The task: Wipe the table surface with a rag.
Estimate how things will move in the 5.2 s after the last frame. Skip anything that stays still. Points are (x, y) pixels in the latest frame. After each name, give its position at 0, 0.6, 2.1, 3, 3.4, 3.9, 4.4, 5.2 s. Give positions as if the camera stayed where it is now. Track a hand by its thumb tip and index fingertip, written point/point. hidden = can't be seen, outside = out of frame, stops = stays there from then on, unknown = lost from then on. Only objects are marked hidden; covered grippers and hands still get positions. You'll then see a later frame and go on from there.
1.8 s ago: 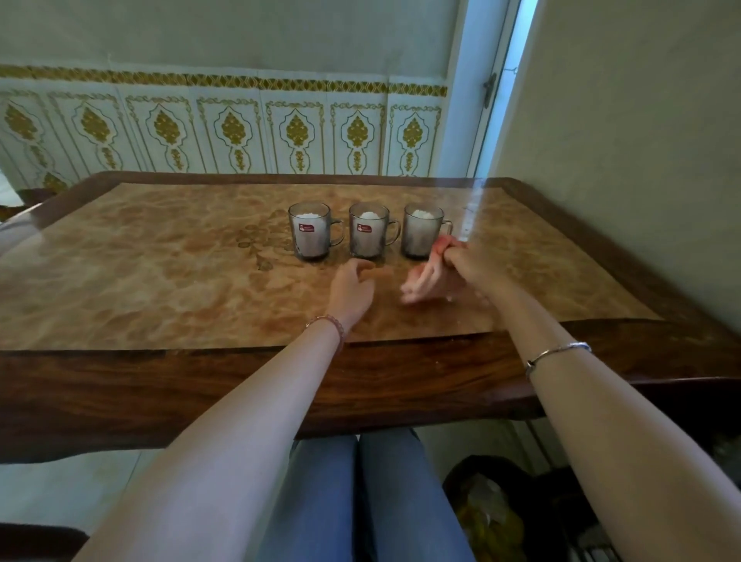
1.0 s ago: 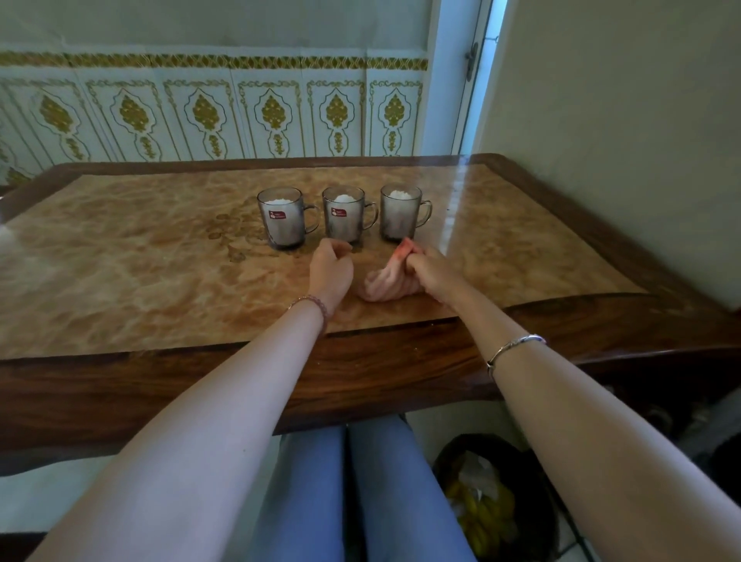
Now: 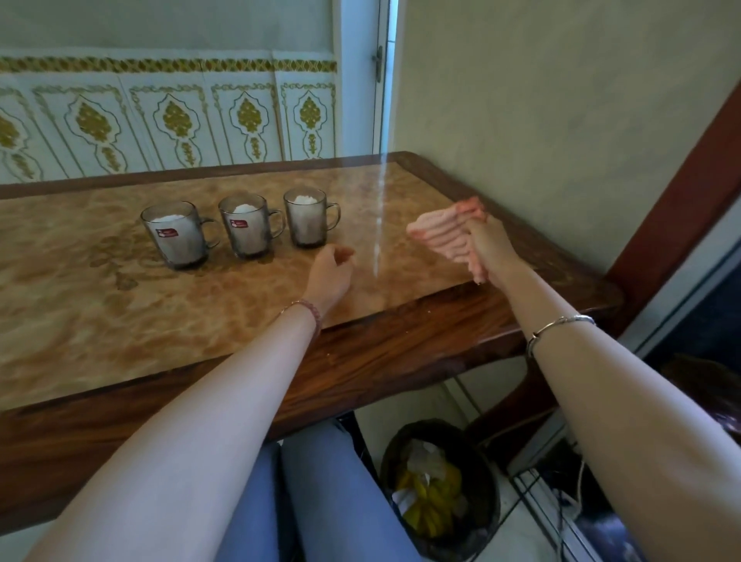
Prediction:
pink striped rag: (452, 234) (398, 237) (427, 282) stops
lined plastic wastebasket: (440, 489) (440, 489) (440, 489) (440, 489) (440, 489) (435, 478) (457, 502) (473, 453)
left hand: (349, 258)/(351, 250) (351, 244)/(350, 234) (489, 336)/(492, 339) (473, 417)/(471, 413) (453, 420)/(452, 418) (444, 426)/(445, 426) (446, 426)/(445, 424) (431, 448)/(424, 450)
right hand: (464, 211)/(448, 224) (409, 223)/(399, 228) (529, 340)/(526, 330) (489, 472)/(492, 466) (468, 501)/(475, 506) (464, 524)/(469, 528) (483, 512)/(491, 513) (545, 486)/(546, 472)

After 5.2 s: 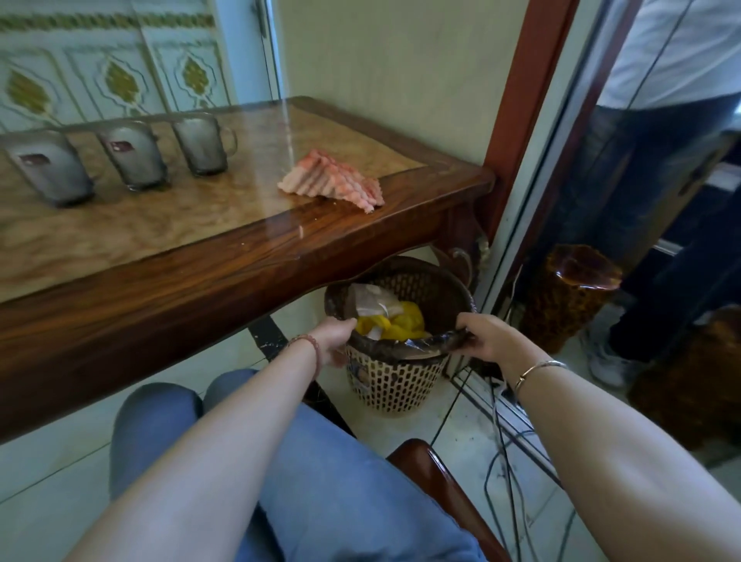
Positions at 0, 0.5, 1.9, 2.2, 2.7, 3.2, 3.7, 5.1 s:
pink striped rag: (332, 182) (332, 182) (310, 213) (344, 278) (334, 186) (177, 243) (267, 237) (373, 152)
lined plastic wastebasket: (398, 330) (390, 327) (371, 343) (371, 351) (367, 351) (348, 371) (356, 353) (399, 341)
left hand: (357, 320)/(354, 330) (352, 330)/(358, 335) (327, 336)/(324, 331) (325, 336)/(332, 344) (316, 347)/(322, 347) (315, 344)/(316, 341) (319, 344)/(315, 340) (355, 337)/(356, 334)
right hand: (454, 331)/(455, 325) (443, 298)/(460, 300) (321, 209)/(324, 211) (354, 260)/(367, 271) (348, 147)/(354, 168) (190, 257)/(194, 243) (292, 230)/(294, 241) (396, 146)/(392, 144)

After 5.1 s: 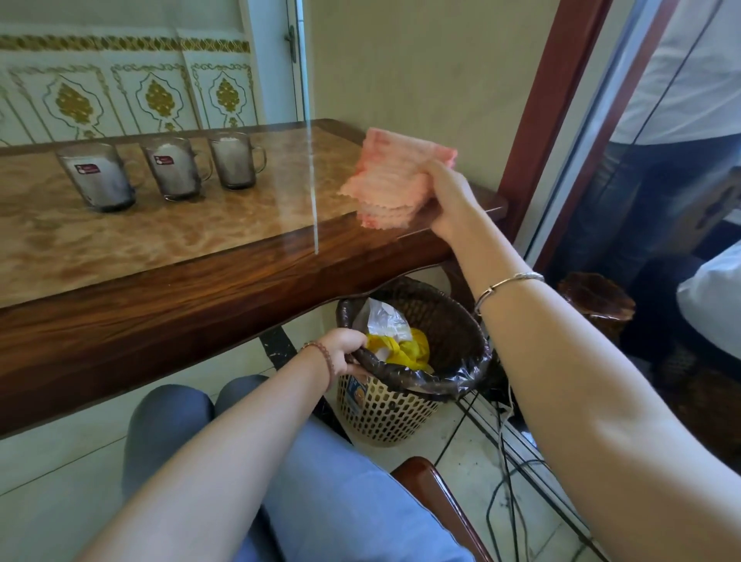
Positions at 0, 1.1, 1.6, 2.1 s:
pink striped rag: (394, 176) (381, 224) stops
lined plastic wastebasket: (409, 357) (417, 350) (423, 380) (406, 399)
left hand: (367, 350)/(367, 347) (383, 350)/(379, 345) (382, 354)/(373, 358) (386, 350)/(382, 360)
right hand: (416, 171)/(412, 169) (470, 364)/(477, 368) (454, 400)/(469, 393) (429, 416)/(445, 417)

